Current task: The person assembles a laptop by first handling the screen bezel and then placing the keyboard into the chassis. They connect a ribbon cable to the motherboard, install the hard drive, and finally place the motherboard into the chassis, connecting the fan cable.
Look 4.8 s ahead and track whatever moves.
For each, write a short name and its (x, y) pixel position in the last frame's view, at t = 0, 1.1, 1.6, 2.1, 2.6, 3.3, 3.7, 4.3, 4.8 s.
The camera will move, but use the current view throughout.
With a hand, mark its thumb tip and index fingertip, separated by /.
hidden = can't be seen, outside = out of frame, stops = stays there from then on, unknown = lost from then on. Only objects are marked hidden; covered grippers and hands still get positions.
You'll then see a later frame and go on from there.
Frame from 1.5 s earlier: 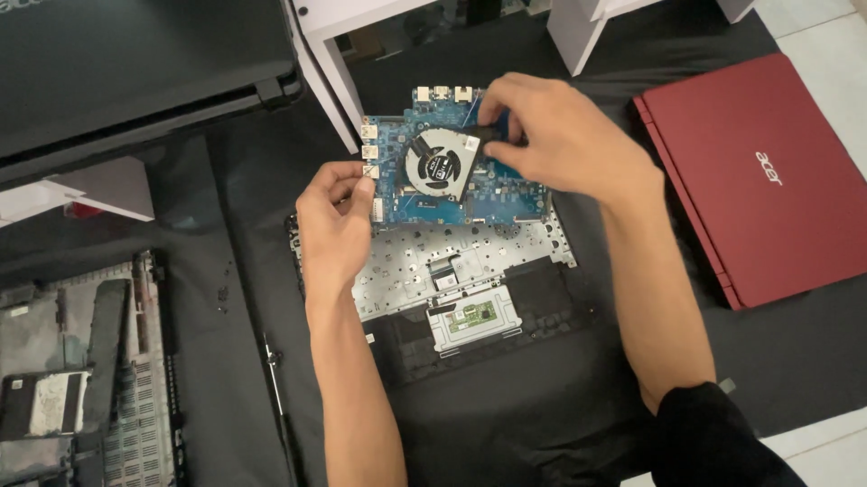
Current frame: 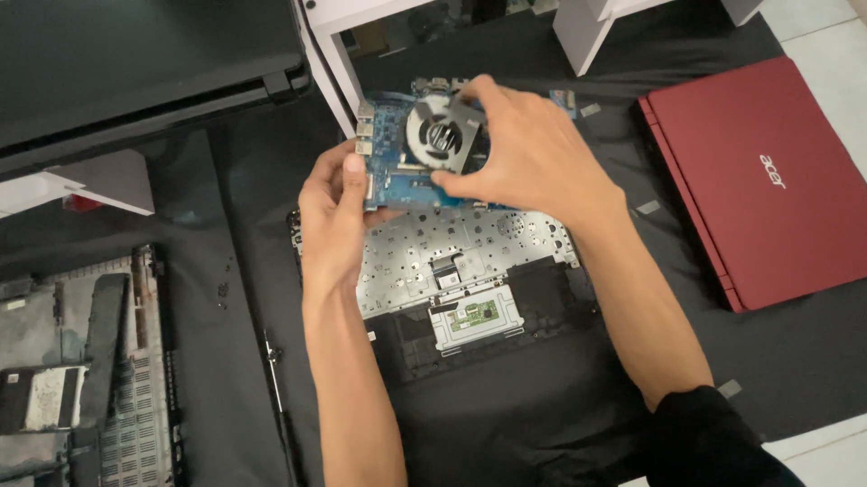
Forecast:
blue laptop motherboard: (458, 156) (316, 215) (323, 226) (350, 221) (360, 229) (377, 245) (379, 248) (378, 246) (375, 242)
laptop cooling fan: (442, 134) (507, 93) (513, 104) (501, 107) stops
left hand: (354, 155)/(368, 145) (208, 227)/(224, 206) (212, 247)/(221, 219) (254, 239)/(260, 224) (271, 249)/(260, 211) (279, 264)/(277, 236) (275, 264)/(271, 236) (268, 260)/(266, 235) (264, 251)/(263, 232)
right hand: (443, 180)/(469, 100) (496, 121)/(542, 80) (497, 112)/(519, 71) (434, 165)/(431, 160) (435, 173)/(431, 167) (440, 188)/(437, 169) (444, 198)/(445, 174) (440, 195)/(437, 169) (435, 179)/(427, 158)

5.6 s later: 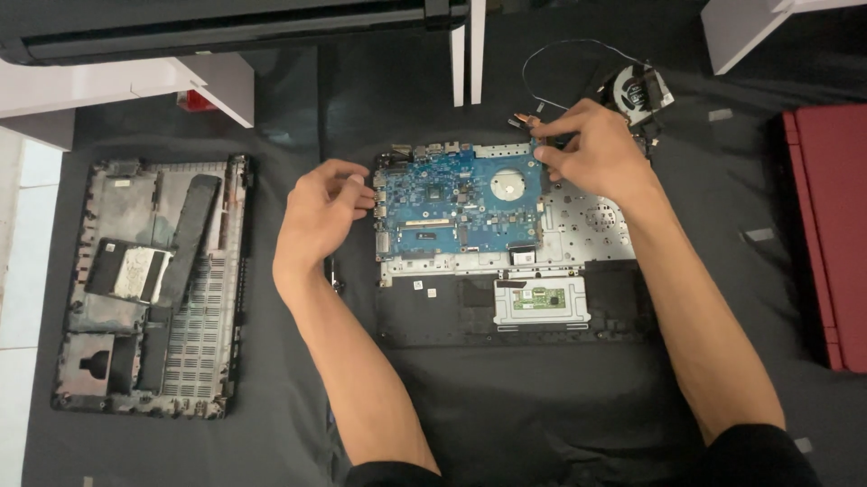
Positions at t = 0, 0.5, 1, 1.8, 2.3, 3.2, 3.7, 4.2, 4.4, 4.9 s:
left hand: (356, 178)/(363, 173) (364, 185)/(374, 178) (369, 184)/(374, 177) (367, 181)/(368, 176) (367, 181)/(369, 175) (365, 179)/(368, 175) (367, 179)/(368, 175) (368, 182)/(367, 181) (379, 217)/(376, 184) (387, 223)/(380, 189)
right hand: (539, 153)/(536, 132) (551, 166)/(542, 126) (569, 152)/(555, 124) (570, 130)/(564, 121) (594, 145)/(573, 132) (583, 145)/(566, 135) (586, 147)/(565, 135) (574, 160)/(560, 146) (558, 174)/(563, 140) (547, 196)/(540, 145)

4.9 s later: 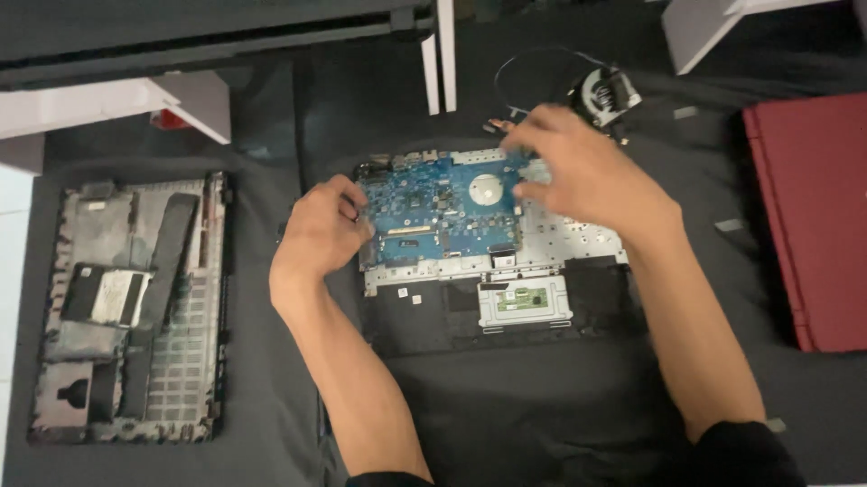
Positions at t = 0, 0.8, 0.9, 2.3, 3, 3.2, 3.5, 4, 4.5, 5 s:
left hand: (364, 232)/(356, 198) (476, 256)/(484, 239) (481, 258)/(488, 242) (491, 262)/(502, 247) (491, 262)/(499, 253) (490, 264)/(498, 253) (488, 265)/(493, 262) stops
right hand: (519, 197)/(510, 149) (538, 262)/(527, 242) (538, 264)/(527, 244) (543, 267)/(521, 246) (545, 267)/(524, 247) (541, 267)/(530, 250) (542, 269)/(531, 255) stops

